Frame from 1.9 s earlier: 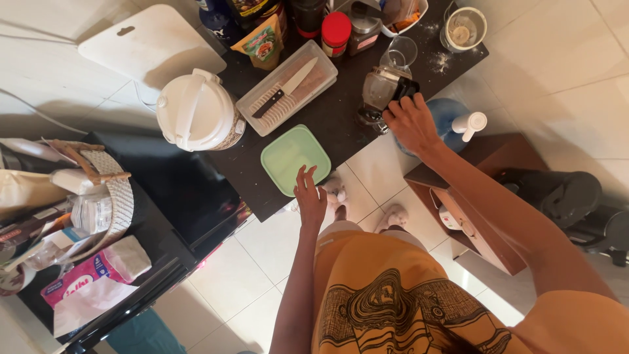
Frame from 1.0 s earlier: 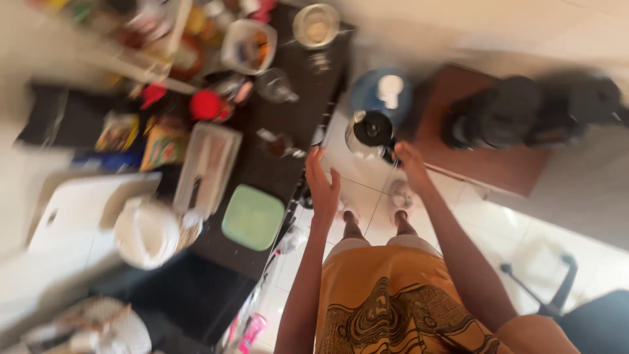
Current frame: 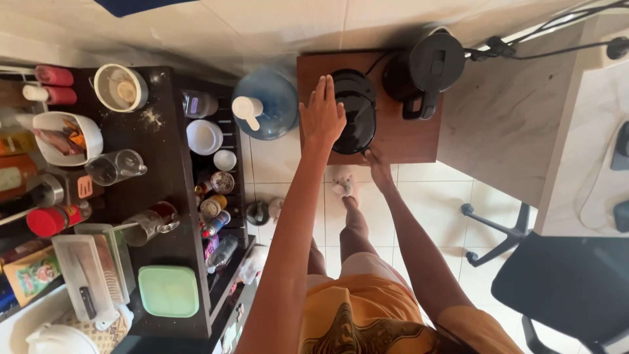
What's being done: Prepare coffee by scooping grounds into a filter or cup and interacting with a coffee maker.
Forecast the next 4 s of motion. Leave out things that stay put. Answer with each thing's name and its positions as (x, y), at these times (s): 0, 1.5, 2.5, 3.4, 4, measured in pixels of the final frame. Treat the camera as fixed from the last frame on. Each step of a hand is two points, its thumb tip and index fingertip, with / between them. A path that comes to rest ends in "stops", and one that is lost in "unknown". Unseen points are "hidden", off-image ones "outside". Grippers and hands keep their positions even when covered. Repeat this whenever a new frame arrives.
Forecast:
black filter basket: hidden hidden (311, 151) (311, 139) (305, 139)
brown paper coffee filter: hidden hidden (317, 151) (309, 142) (304, 140)
left hand: (339, 106)/(327, 76) (354, 133)/(347, 106) (298, 159)/(294, 143) (289, 146)/(294, 129) (250, 181)/(246, 159)
right hand: (369, 151)/(366, 148) (373, 124)/(389, 119) (317, 192)/(318, 187) (318, 155)/(319, 158) (303, 177)/(304, 178)

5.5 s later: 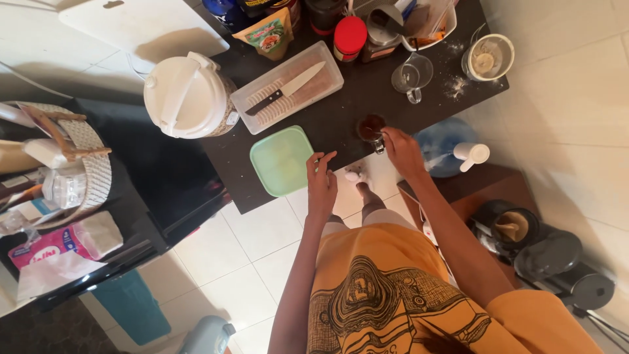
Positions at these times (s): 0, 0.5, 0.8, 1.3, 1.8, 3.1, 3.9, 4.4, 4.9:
metal spoon: (378, 131) (375, 124) (380, 129) (393, 129) (431, 70) (419, 71) stops
glass mug of coffee: (371, 129) (371, 129) (371, 129) (371, 129) (371, 129) (372, 111) (365, 117) stops
left hand: (329, 174)/(334, 153) (337, 183)/(340, 159) (346, 175)/(350, 153) (352, 172)/(354, 150) (341, 172)/(343, 149) (284, 213)/(284, 195) (333, 191)/(341, 181) (442, 222)/(445, 217) (493, 238)/(492, 235)
right hand: (386, 134)/(385, 128) (382, 133)/(378, 127) (390, 137)/(388, 129) (414, 146)/(410, 138) (451, 69)/(449, 64) (380, 126)/(378, 132) (404, 217)/(405, 210) (468, 274)/(467, 269) (492, 270)/(488, 268)

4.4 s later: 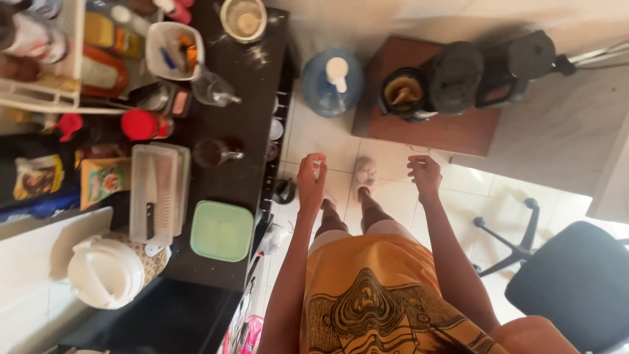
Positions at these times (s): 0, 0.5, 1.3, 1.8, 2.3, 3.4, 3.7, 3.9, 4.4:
brown paper coffee filter: (403, 91) (403, 91) (403, 91) (403, 91) (403, 91) (403, 91) (403, 91) (409, 100) (415, 103)
small red and white patterned bowl: hidden (300, 134) hidden hidden hidden (340, 181) (355, 163) (363, 150) (374, 137)
left hand: (324, 163)/(324, 157) (376, 128)/(376, 125) (329, 148)/(330, 143) (307, 197)/(307, 195) (286, 162)/(285, 163) (341, 195)/(340, 189) (352, 179)/(349, 171) (362, 170)/(350, 161) (372, 155)/(362, 146)
right hand: (412, 162)/(410, 158) (429, 137)/(428, 139) (401, 133)/(399, 130) (381, 177)/(378, 172) (315, 166)/(310, 163) (429, 128)/(428, 122) (424, 109)/(426, 96) (419, 105)/(427, 86) (434, 100)/(437, 100)

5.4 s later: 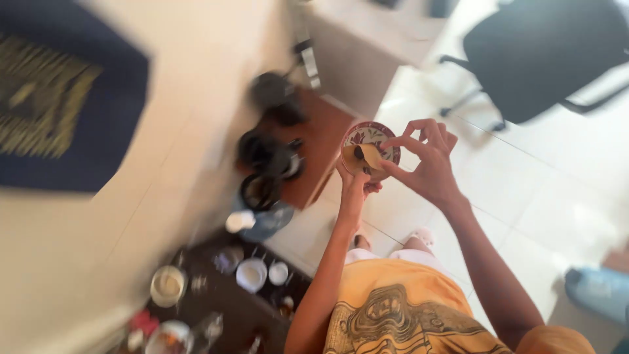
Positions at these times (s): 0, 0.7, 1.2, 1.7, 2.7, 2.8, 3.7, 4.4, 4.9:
brown paper coffee filter: (364, 157) outside outside outside outside outside outside outside outside
small red and white patterned bowl: (371, 150) outside outside outside outside outside outside outside outside
left hand: (366, 175)/(351, 151) outside outside outside outside outside outside outside outside
right hand: (380, 168)/(383, 146) outside outside outside outside outside outside outside outside

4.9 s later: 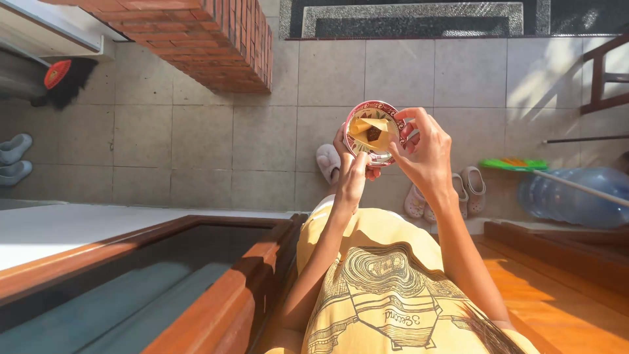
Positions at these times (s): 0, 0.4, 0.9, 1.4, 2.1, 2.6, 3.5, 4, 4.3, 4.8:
brown paper coffee filter: (371, 134) outside outside outside outside outside outside hidden hidden hidden
small red and white patterned bowl: (375, 133) (296, 14) outside outside outside outside outside hidden hidden hidden
left hand: (366, 156)/(373, 160) (284, 26)/(272, 14) outside outside outside outside outside (182, 189)/(154, 198) outside outside
right hand: (392, 140)/(398, 119) outside outside outside outside outside outside (135, 144)/(133, 164) outside outside

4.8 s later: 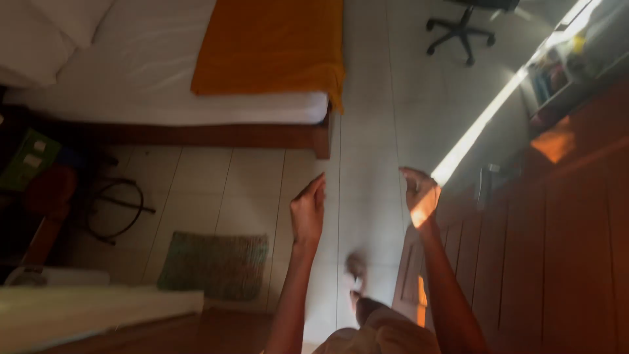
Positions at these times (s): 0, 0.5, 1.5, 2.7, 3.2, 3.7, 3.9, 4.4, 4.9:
left hand: (320, 188)/(321, 174) (315, 72)/(307, 80) outside outside outside outside outside outside outside
right hand: (410, 175)/(403, 166) (409, 69)/(412, 67) outside outside outside outside outside outside outside

